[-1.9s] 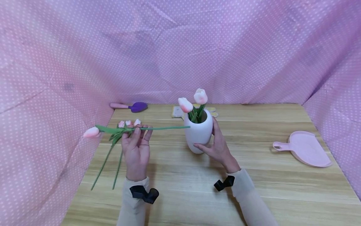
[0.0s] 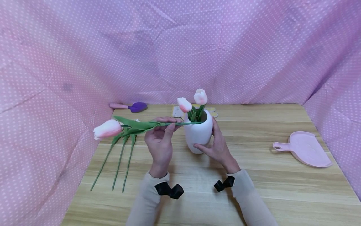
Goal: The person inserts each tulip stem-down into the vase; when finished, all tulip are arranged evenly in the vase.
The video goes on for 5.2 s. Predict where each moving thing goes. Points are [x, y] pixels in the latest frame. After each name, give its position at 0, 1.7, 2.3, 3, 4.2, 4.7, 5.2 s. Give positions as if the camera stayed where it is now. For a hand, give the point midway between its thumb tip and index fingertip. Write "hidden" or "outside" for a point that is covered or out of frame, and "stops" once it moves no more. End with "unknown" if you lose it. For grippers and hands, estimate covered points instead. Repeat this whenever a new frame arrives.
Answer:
pink tulip with green stem: [144, 126] [206, 134] [214, 127] [207, 108] stops
left hand: [170, 122] [205, 125] [202, 123] [205, 123] [150, 124] [128, 128] [127, 137]

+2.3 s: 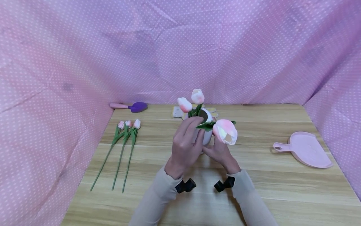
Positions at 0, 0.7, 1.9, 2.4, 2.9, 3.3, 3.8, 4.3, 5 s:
pink tulip with green stem: [215, 127] [207, 108] stops
left hand: [203, 124] [205, 124] [150, 124] [128, 128] [127, 137] [128, 143] [131, 147] [130, 149] [136, 149]

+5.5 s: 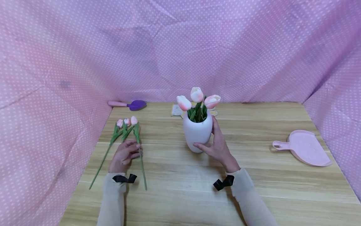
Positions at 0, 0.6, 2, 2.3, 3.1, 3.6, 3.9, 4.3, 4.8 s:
pink tulip with green stem: [139, 147] [136, 142] [122, 143] [121, 142] [118, 132] [121, 123] [125, 119] [132, 116] [141, 112]
left hand: [137, 144] [132, 140] [116, 143] [114, 141] [111, 131] [120, 122] [126, 117] [136, 114] [154, 112]

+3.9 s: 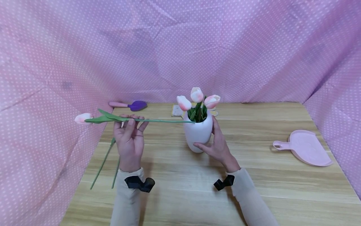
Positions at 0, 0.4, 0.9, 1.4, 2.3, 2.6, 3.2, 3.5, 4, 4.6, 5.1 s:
pink tulip with green stem: [126, 119] [133, 116] [142, 112] [148, 109] [156, 107] [159, 107] [184, 109] [185, 110] [193, 114] stops
left hand: [127, 118] [137, 115] [155, 113] [164, 111] [171, 112] [173, 112] [179, 115] [181, 117] [174, 117] [143, 120] [119, 126]

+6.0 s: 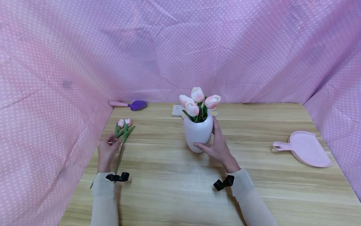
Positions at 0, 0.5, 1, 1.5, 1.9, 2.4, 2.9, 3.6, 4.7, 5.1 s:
pink tulip with green stem: [122, 146] [122, 146] [123, 145] [122, 145] [125, 146] [131, 146] [135, 144] [127, 140] [117, 141] [112, 138]
left hand: [115, 138] [119, 142] [119, 146] [118, 147] [121, 147] [129, 146] [132, 144] [125, 141] [114, 140] [111, 137]

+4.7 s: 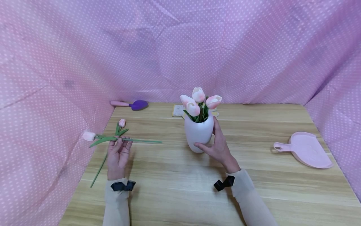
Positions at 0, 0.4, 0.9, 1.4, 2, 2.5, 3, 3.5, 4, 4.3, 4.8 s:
pink tulip with green stem: [120, 139] [116, 136] [114, 132] [119, 126] [124, 117] [123, 114] [129, 112] [134, 109] [126, 106] [130, 103] [125, 95]
left hand: [116, 139] [112, 136] [112, 131] [119, 125] [126, 116] [126, 112] [134, 110] [142, 108] [136, 105] [143, 104] [141, 98]

